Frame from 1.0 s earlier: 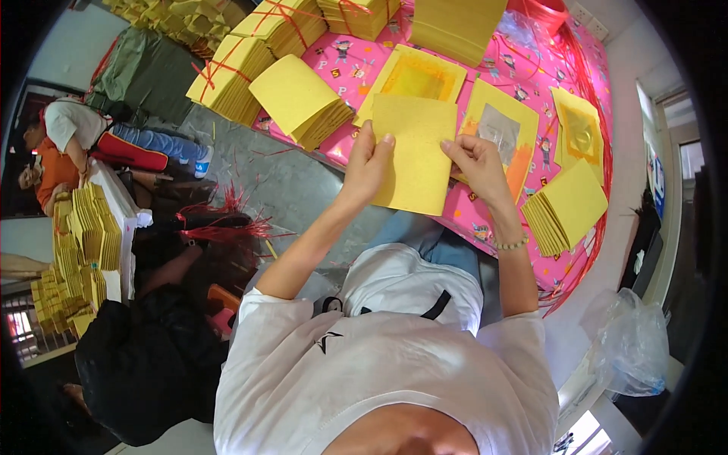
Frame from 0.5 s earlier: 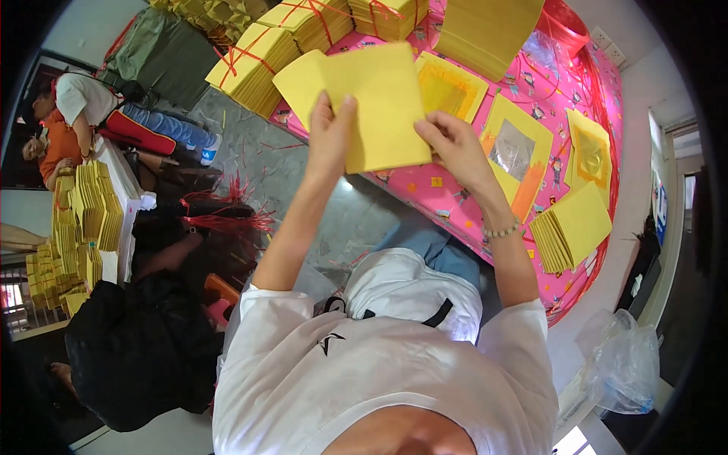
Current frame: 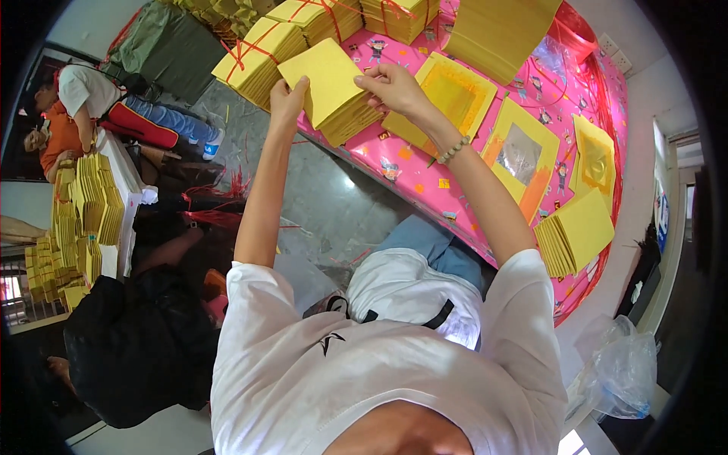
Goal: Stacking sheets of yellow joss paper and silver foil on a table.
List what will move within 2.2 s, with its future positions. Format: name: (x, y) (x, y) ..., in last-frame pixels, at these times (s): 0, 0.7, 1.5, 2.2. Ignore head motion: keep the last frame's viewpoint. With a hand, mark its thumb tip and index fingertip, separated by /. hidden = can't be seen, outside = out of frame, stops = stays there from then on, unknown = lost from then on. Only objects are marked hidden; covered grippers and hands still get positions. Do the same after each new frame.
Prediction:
plain yellow folded joss paper: (325, 82) (333, 89) (341, 92) (343, 91)
left hand: (306, 75)/(305, 76) (318, 84)/(307, 82) (327, 91)/(333, 59) (360, 86)/(353, 64)
right hand: (358, 81)/(365, 84) (370, 94)/(376, 98) (374, 99)/(389, 98) (445, 166)/(453, 148)

